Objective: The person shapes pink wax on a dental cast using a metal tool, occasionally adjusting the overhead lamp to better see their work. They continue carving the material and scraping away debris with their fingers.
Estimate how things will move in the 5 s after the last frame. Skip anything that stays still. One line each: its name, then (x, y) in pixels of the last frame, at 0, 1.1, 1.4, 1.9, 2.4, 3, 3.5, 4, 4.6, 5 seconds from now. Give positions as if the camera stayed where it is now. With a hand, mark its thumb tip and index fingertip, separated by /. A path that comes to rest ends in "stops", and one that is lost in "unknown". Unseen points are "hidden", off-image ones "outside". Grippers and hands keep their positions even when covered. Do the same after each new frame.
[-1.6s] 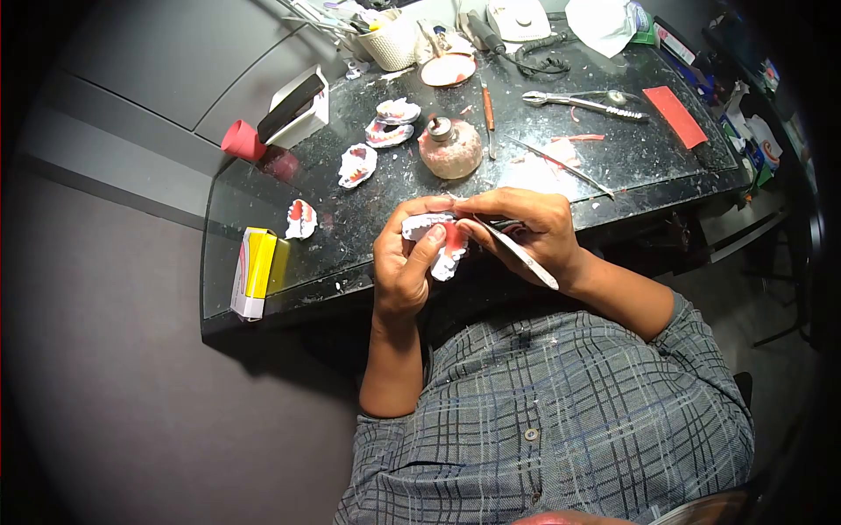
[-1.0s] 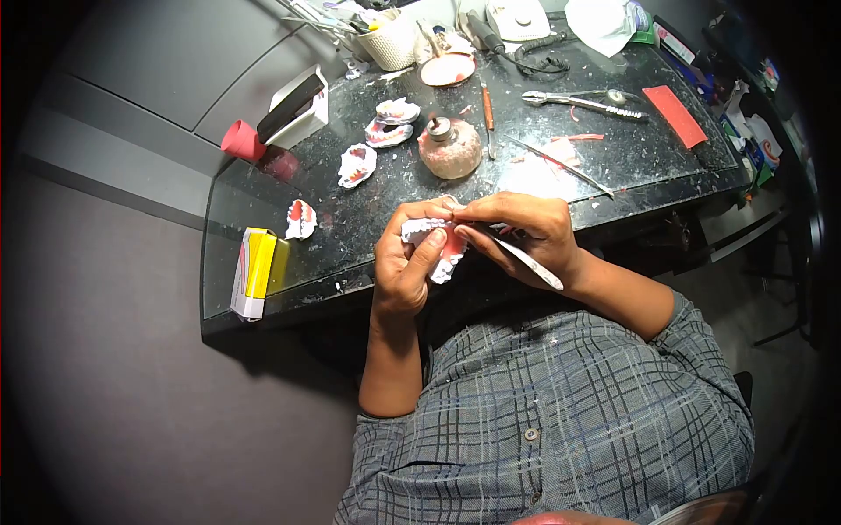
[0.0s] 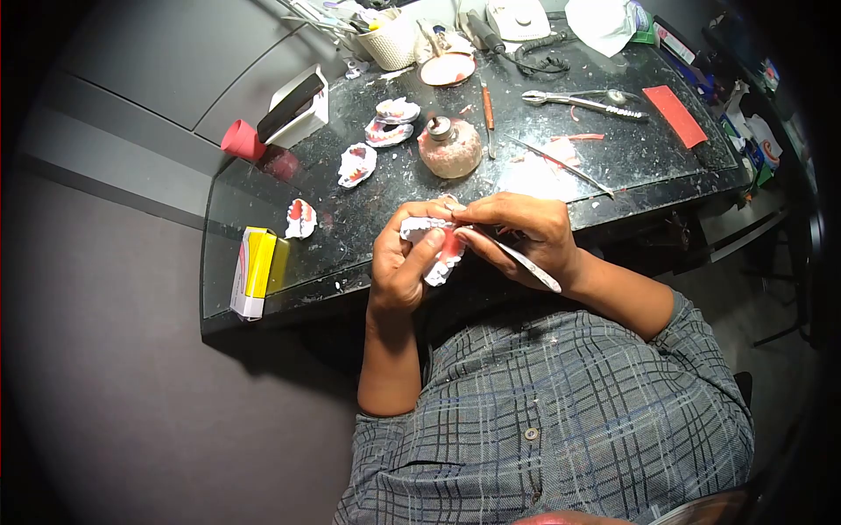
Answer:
white dental cast with pink wax: (442, 244) (448, 232) (449, 235) (425, 256) (424, 259) (417, 263) (419, 261) (427, 258) (409, 252) (398, 255)
flat metal wax carving tool: (513, 255) (511, 232) (514, 230) (527, 219) (511, 211) (515, 227) (511, 220) (514, 207) (521, 184) (524, 179)
left hand: (432, 228)/(443, 208) (437, 237)/(453, 191) (436, 239)/(452, 189) (397, 202)/(431, 216) (401, 201)/(436, 223) (397, 206)/(430, 227) (402, 203)/(435, 227) (406, 207)/(436, 221) (382, 201)/(421, 212) (354, 219)/(403, 218)
right hand: (469, 233)/(461, 210) (462, 224)/(462, 202) (462, 221)/(463, 202) (478, 228)/(465, 214) (477, 235)/(468, 230) (483, 249)/(473, 243) (478, 241)/(466, 236) (486, 224)/(480, 230) (518, 171)/(500, 192) (533, 171)/(508, 195)

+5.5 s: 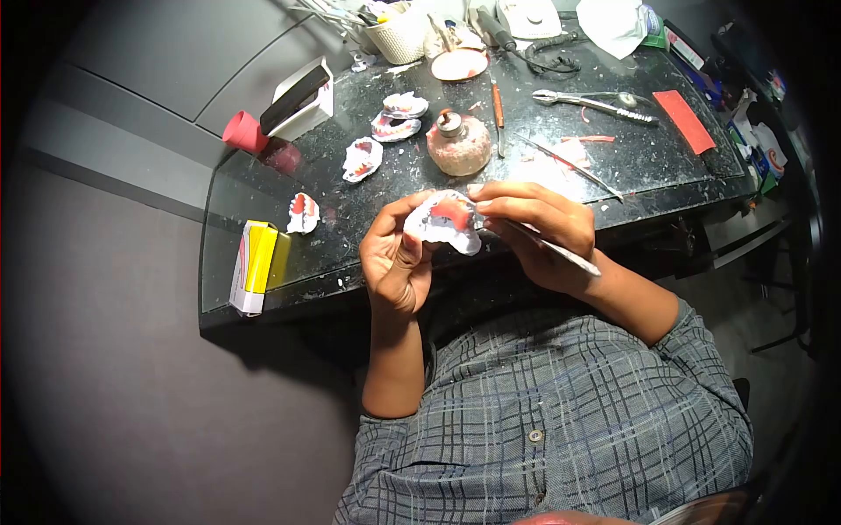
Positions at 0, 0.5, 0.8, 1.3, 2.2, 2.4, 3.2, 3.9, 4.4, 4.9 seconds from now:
white dental cast with pink wax: (444, 220) (450, 223) (452, 223) (452, 224) (430, 231) (428, 227) (428, 230) (433, 231) (456, 216) (450, 220)
flat metal wax carving tool: (541, 241) (533, 244) (534, 243) (536, 243) (526, 214) (527, 207) (523, 207) (527, 176) (540, 243) (531, 247)
left hand: (407, 235)/(420, 189) (428, 247)/(428, 206) (433, 249)/(427, 208) (429, 245)/(426, 210) (388, 198)/(426, 195) (388, 188)/(429, 193) (389, 190)/(429, 194) (391, 198)/(428, 197) (435, 242)/(421, 210) (436, 243)/(422, 211)
right hand: (489, 220)/(486, 202) (484, 222)/(476, 205) (485, 224)/(476, 206) (488, 226)/(479, 208) (484, 216)/(477, 200) (487, 217)/(473, 214) (485, 222)/(473, 223) (492, 192)/(481, 204) (490, 214)/(483, 195) (482, 222)/(473, 206)

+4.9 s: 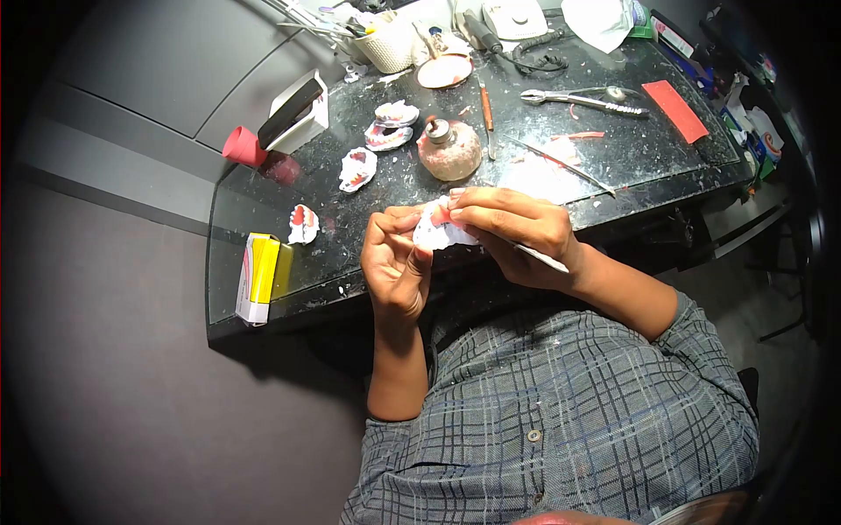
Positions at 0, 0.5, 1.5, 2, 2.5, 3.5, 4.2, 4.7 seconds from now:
white dental cast with pink wax: (440, 224) (447, 222) (447, 222) (443, 223) (443, 223) (444, 223) (423, 238) (424, 237)
flat metal wax carving tool: (520, 247) (525, 226) (525, 223) (520, 234) (519, 234) (520, 233) (509, 208) (507, 210)
left hand: (426, 247)/(413, 217) (426, 244)/(413, 218) (422, 245)/(409, 219) (421, 248)/(410, 220) (422, 246)/(408, 220) (418, 241)/(410, 219) (383, 203)/(419, 203) (383, 202)/(417, 200)
right hand: (472, 225)/(461, 210) (480, 211)/(473, 196) (482, 203)/(460, 172) (474, 222)/(467, 207) (477, 223)/(466, 206) (481, 222)/(469, 206) (471, 225)/(464, 222) (471, 228)/(464, 226)

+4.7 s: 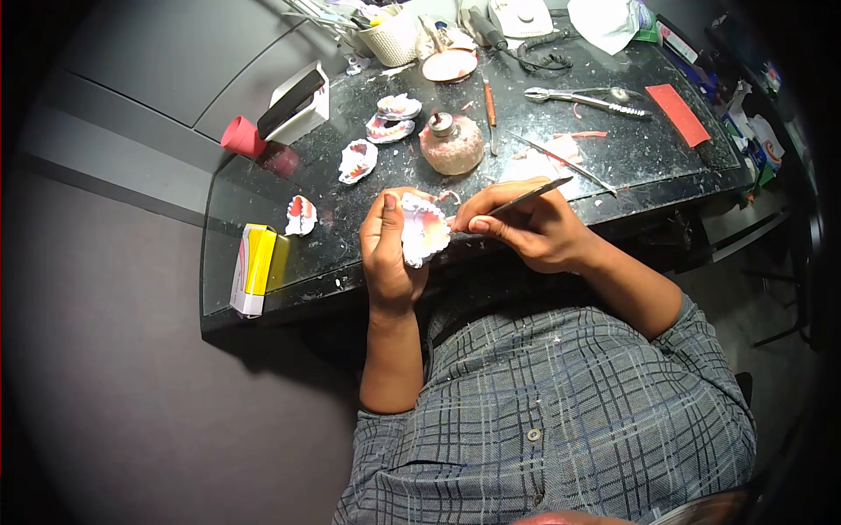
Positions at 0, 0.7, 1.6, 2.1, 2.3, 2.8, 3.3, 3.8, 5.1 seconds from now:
white dental cast with pink wax: (424, 230) (423, 225) (439, 210) (445, 218) stops
flat metal wax carving tool: (510, 205) (535, 163) (527, 194) (528, 202) (528, 203) (530, 198) (519, 224) (517, 231) (513, 229)
left hand: (384, 194)/(418, 193) (376, 203)/(416, 190) (393, 207)/(416, 182) (403, 202)/(425, 194) (409, 203)/(423, 194) (424, 218)/(424, 186) (419, 213)/(422, 190) (420, 212)/(422, 188) (431, 213)/(432, 189)
right hand: (473, 222)/(465, 220) (511, 182)/(498, 189) (490, 190)/(481, 178) (485, 200)/(477, 186) (483, 203)/(475, 189) (486, 196)/(480, 184) (472, 226)/(470, 210) stops

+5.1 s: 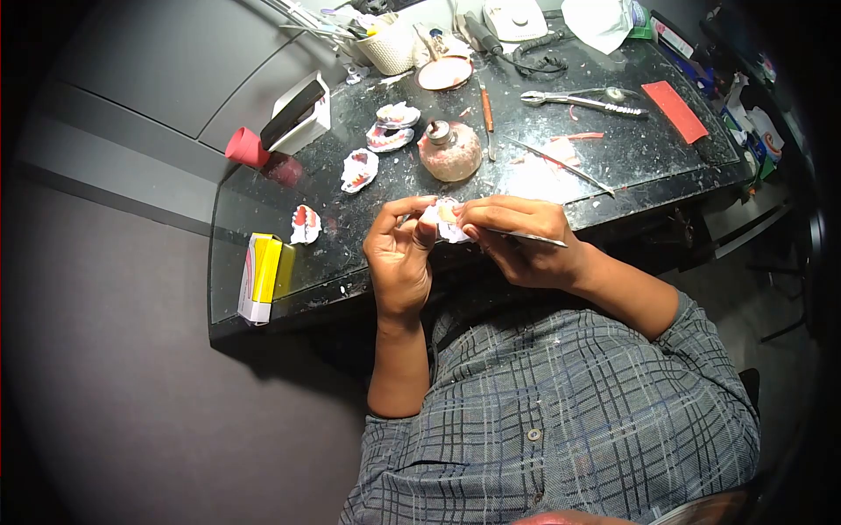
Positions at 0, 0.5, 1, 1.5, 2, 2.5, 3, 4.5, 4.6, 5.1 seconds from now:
flat metal wax carving tool: (510, 234) (508, 232) (510, 232) (510, 230) (512, 226) (514, 217) stops
left hand: (429, 221)/(430, 196) (441, 222)/(433, 199) (453, 226)/(437, 202) (455, 228)/(438, 203) (456, 227)/(439, 203) (454, 227)/(442, 201) stops

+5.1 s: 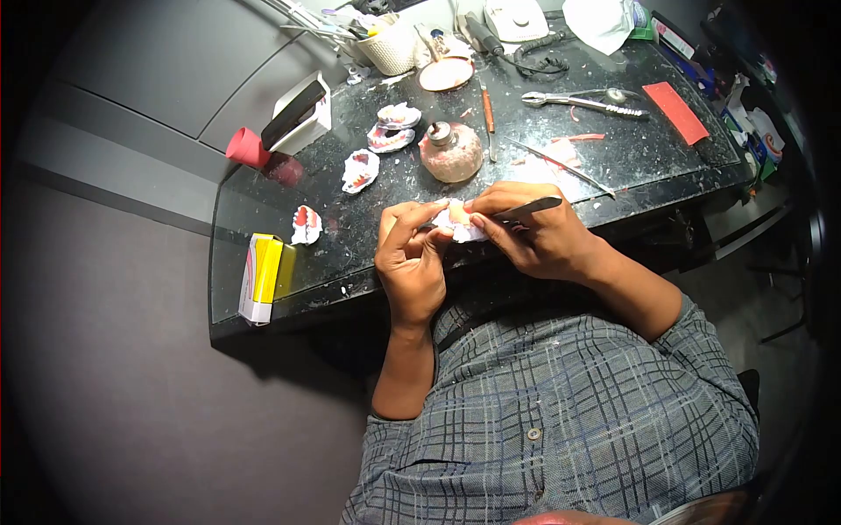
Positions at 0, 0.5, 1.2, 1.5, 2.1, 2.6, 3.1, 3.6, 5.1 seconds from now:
white dental cast with pink wax: (457, 220) (461, 222) (427, 206) (424, 207) (422, 212) (427, 212) (429, 211) (433, 214) (427, 287)
flat metal wax carving tool: (514, 213) (517, 198) (543, 152) (547, 162) (523, 234) (517, 223) (522, 246) (521, 237) (539, 317)
left hand: (452, 224)/(443, 199) (451, 224)/(443, 204) (413, 228)/(386, 198) (417, 238)/(376, 190) (414, 255)/(382, 188) (443, 248)/(401, 189) (405, 225)/(410, 185) (403, 201)/(421, 186) (401, 275)/(402, 254)
right hand: (479, 218)/(477, 212) (483, 213)/(483, 210) (528, 159)/(516, 165) (517, 182)/(508, 178) (475, 228)/(468, 214) (475, 226)/(475, 215) (468, 236)/(440, 213) (470, 219)/(447, 198) (490, 334)/(483, 311)

